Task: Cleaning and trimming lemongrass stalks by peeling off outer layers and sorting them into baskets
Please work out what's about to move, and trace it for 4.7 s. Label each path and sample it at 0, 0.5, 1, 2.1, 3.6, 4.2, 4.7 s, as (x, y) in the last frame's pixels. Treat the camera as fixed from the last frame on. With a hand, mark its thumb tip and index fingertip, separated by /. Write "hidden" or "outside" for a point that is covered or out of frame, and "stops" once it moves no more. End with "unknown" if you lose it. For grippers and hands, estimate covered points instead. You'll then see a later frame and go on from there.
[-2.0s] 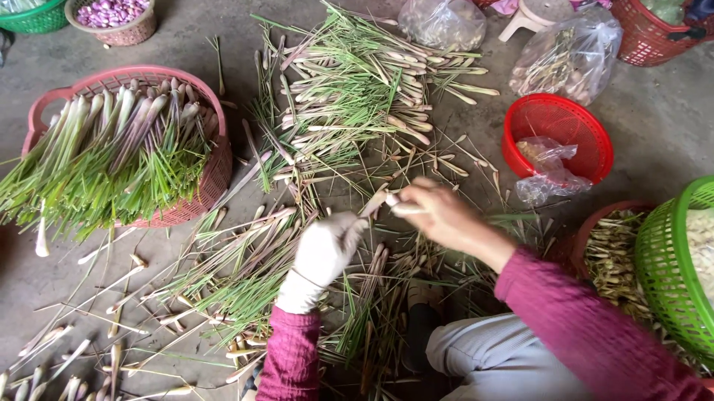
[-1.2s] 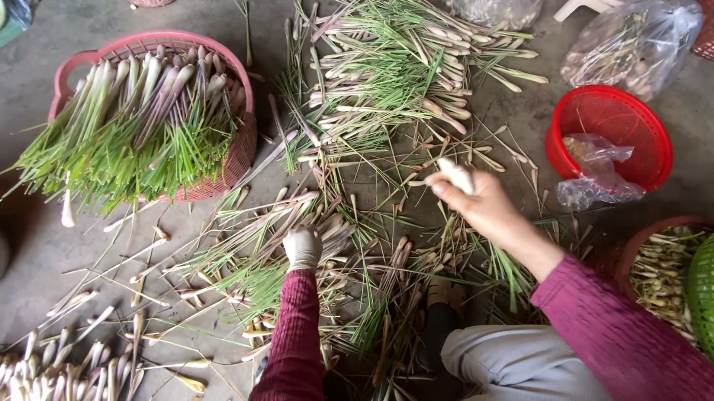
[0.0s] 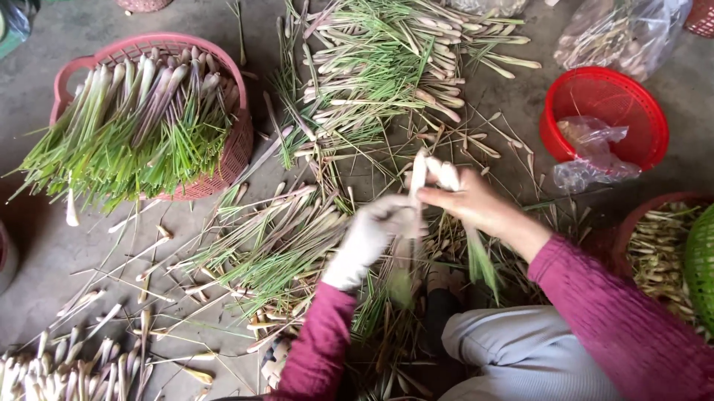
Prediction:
bunch of lemongrass stalks: (452, 200) (468, 176) (453, 212) (427, 225) (450, 217) (447, 224) (404, 225)
left hand: (405, 217)/(412, 205) (319, 249)/(313, 242) (319, 202)/(321, 199) (402, 222)/(392, 229) (402, 224)/(395, 202) (416, 223)/(410, 213) (417, 219)/(397, 169)
right hand: (421, 191)/(427, 182) (429, 161)/(436, 153) (410, 187)/(407, 180) (389, 223)/(417, 213) (405, 191)/(421, 184) (398, 202)/(405, 197) (390, 234)/(397, 230)

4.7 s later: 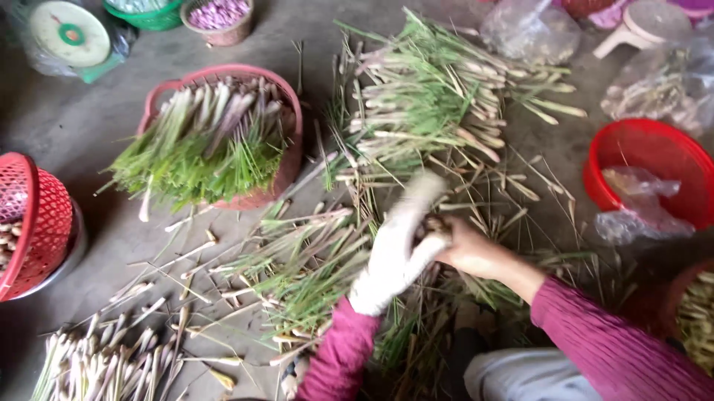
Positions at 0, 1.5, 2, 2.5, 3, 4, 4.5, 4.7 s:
bunch of lemongrass stalks: (437, 236) (275, 140) stops
bunch of lemongrass stalks: hidden (341, 246) (409, 244) (450, 249) (423, 254) (450, 218) (438, 227) (463, 222)
lemongrass outer layer: hidden hidden hidden (400, 222) (460, 260) hidden hidden hidden
left hand: (449, 234)/(433, 188) (352, 223)/(347, 228) (414, 217)/(409, 228) (395, 218)/(393, 236) (428, 245)/(431, 246) (349, 258)/(340, 255) (398, 240)/(405, 233) (364, 270)/(352, 260)
right hand: (421, 251)/(428, 248) (439, 211)/(431, 201) (419, 218)/(415, 210) (436, 233)/(431, 230) (453, 221)/(445, 218) (422, 220)/(423, 216) (423, 189)/(422, 194) (446, 180)/(441, 181)

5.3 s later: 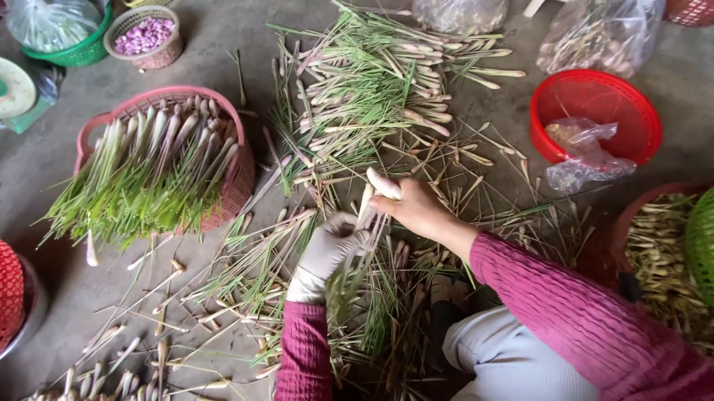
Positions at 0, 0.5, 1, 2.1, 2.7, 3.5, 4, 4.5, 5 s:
bunch of lemongrass stalks: (382, 206) (427, 235) (415, 205) (465, 196) (437, 201) (425, 195) (428, 197) (407, 229) (461, 179)
left hand: (368, 232)/(365, 224) (338, 241)/(341, 232) (384, 204)/(402, 212) (382, 234)/(378, 230) (375, 238)/(378, 237) (347, 248)/(348, 246) (328, 251)/(324, 250) (377, 228)/(383, 219) (327, 243)/(326, 241)
right hand: (374, 205)/(382, 201) (411, 224)/(407, 223) (387, 189)/(396, 192) (430, 194)/(439, 191) (417, 194)/(424, 184) (397, 201)/(409, 196) (400, 206)/(411, 201) (370, 199)/(380, 194) (421, 166)/(435, 158)

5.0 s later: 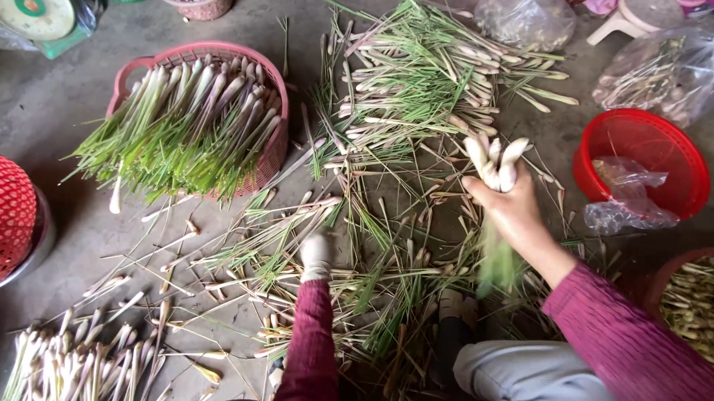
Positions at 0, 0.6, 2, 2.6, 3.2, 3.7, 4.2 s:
bunch of lemongrass stalks: (498, 200) (463, 234) (447, 219) (443, 221) (437, 220) (407, 240) (300, 105)
left hand: (331, 238)/(331, 236) (337, 227)/(344, 224) (408, 238)/(408, 221) (410, 234)/(407, 221) (397, 224)/(399, 212) (414, 216)/(382, 165) (266, 130)/(271, 87)
right hand: (459, 180)/(473, 175) (421, 209)/(429, 199) (421, 189)/(427, 184) (414, 198)/(424, 193) (414, 191)/(424, 182) (384, 248)/(387, 222) (405, 150)/(402, 123)

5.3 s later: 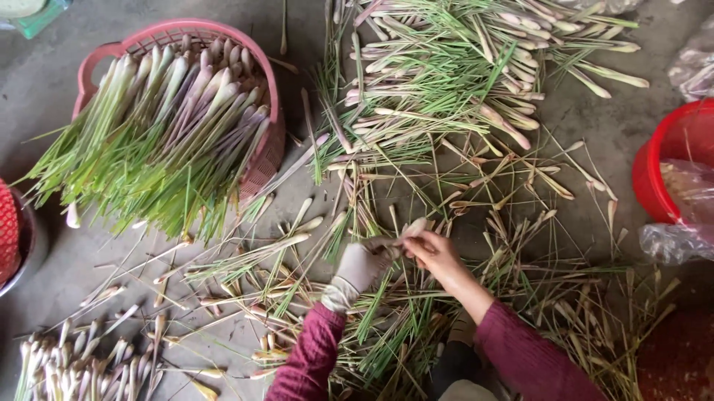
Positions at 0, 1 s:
lemongrass stalk: (404, 239) (428, 278)
pale lemongrass stalks: (292, 232) (311, 223)
left hand: (393, 249)/(397, 242) (318, 242)/(312, 238)
right hand: (406, 241)/(408, 236) (406, 257)/(398, 248)

